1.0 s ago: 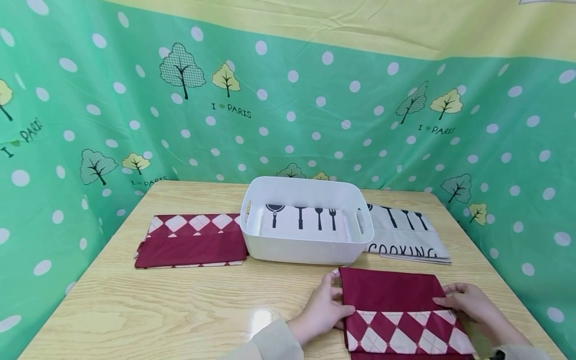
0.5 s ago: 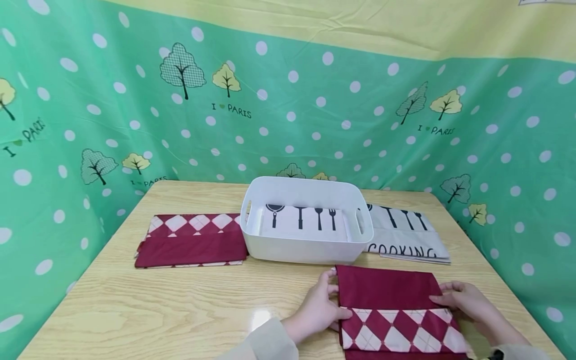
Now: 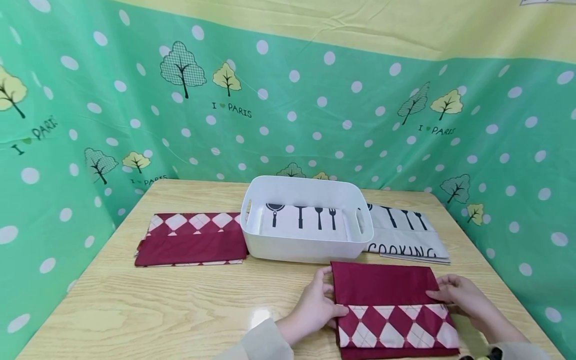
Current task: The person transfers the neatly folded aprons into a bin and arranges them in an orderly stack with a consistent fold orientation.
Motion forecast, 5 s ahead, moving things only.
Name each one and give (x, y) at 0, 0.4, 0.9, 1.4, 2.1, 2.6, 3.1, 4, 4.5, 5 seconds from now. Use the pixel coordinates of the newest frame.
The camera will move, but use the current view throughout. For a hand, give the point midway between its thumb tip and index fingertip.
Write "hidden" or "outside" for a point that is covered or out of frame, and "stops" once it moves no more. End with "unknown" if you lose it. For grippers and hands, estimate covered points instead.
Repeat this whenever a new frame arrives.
folded maroon argyle apron: (392, 307) (386, 304) (381, 301) (378, 297) (375, 292) (368, 285) (361, 273) (350, 257) (345, 253) (339, 245)
left hand: (339, 292) (333, 289) (327, 286) (324, 284) (320, 279) (312, 269) (302, 256) (289, 240) (283, 235) (278, 228)
right hand: (429, 292) (427, 286) (423, 281) (421, 276) (421, 270) (413, 264) (406, 255) (399, 242) (394, 237) (387, 228)

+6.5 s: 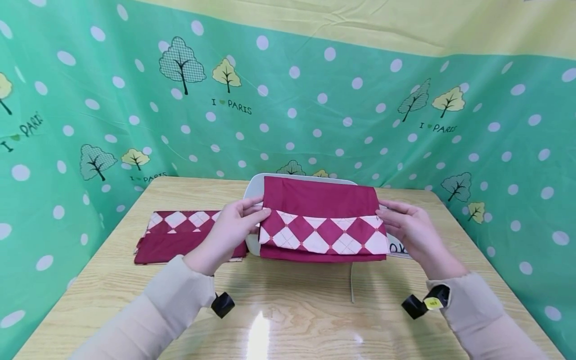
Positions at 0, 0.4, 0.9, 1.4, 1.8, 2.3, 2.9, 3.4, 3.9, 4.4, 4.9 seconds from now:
folded maroon argyle apron: (321, 218) (319, 213) (316, 206) (313, 201) (311, 200) (310, 202) (309, 203) (303, 221) stops
left hand: (262, 204) (260, 198) (258, 192) (256, 189) (255, 189) (257, 189) (257, 190) (257, 190) (257, 190) (254, 187) (253, 184)
right hand: (375, 205) (371, 200) (370, 193) (365, 189) (362, 188) (359, 191) (356, 191) (357, 193) (357, 193) (357, 192) (353, 189)

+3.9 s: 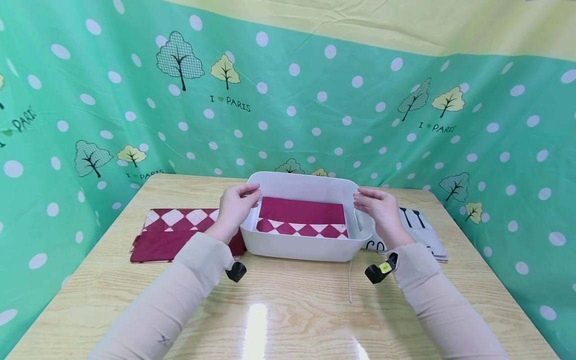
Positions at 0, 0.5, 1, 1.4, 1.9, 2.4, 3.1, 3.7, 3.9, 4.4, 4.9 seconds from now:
left hand: (255, 188) (253, 186) (252, 183) (250, 184) (245, 188) (238, 195) (221, 208) (210, 221) (205, 226) (197, 235) (193, 237)
right hand: (356, 192) (357, 191) (352, 188) (342, 190) (329, 195) (319, 197) (299, 210) (278, 226) (273, 231) (260, 239) (249, 247)

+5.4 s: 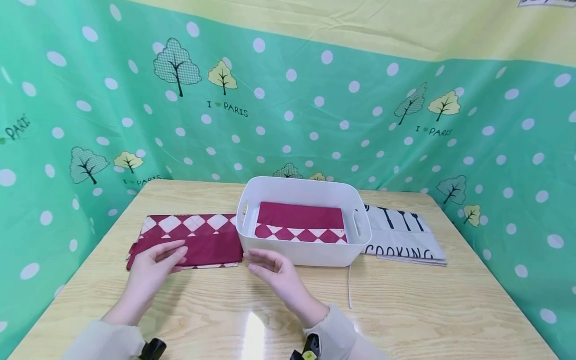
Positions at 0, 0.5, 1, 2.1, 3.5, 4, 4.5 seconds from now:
folded maroon argyle apron: (187, 241) (187, 241) (187, 241) (189, 237) (189, 249) (188, 257) (190, 259)
left hand: (178, 245) (160, 246) (148, 243) (141, 246) (137, 256) (135, 260) (134, 262)

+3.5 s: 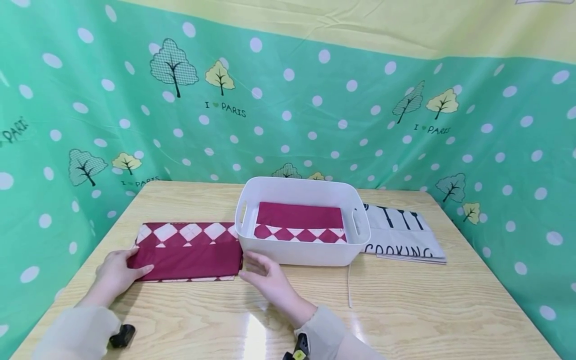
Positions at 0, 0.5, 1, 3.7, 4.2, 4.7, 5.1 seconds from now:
folded maroon argyle apron: (184, 251) (183, 257) (183, 259) (167, 258) (162, 251) (163, 246) (172, 245)
left hand: (136, 258) (133, 262) (133, 263) (97, 264) (91, 256) unknown
right hand: (237, 264) (235, 265) (232, 265) (219, 261) (214, 255) (215, 250) (223, 247)

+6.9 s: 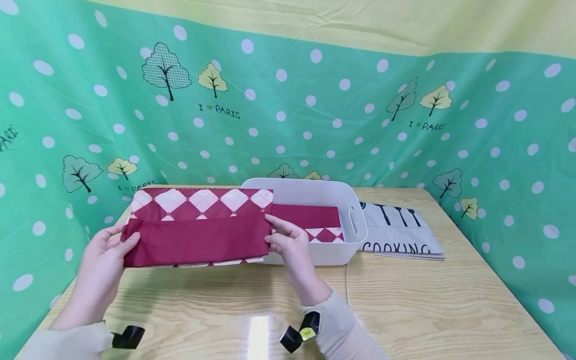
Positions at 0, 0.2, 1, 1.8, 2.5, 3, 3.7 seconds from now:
folded maroon argyle apron: (199, 227) (201, 226) (213, 216) (231, 209) (247, 205) (257, 203) (272, 200)
left hand: (128, 231) (129, 228) (140, 211) (162, 202) (178, 198) (190, 196) (206, 196)
right hand: (262, 227) (265, 226) (279, 216) (296, 208) (311, 202) (319, 198) (333, 194)

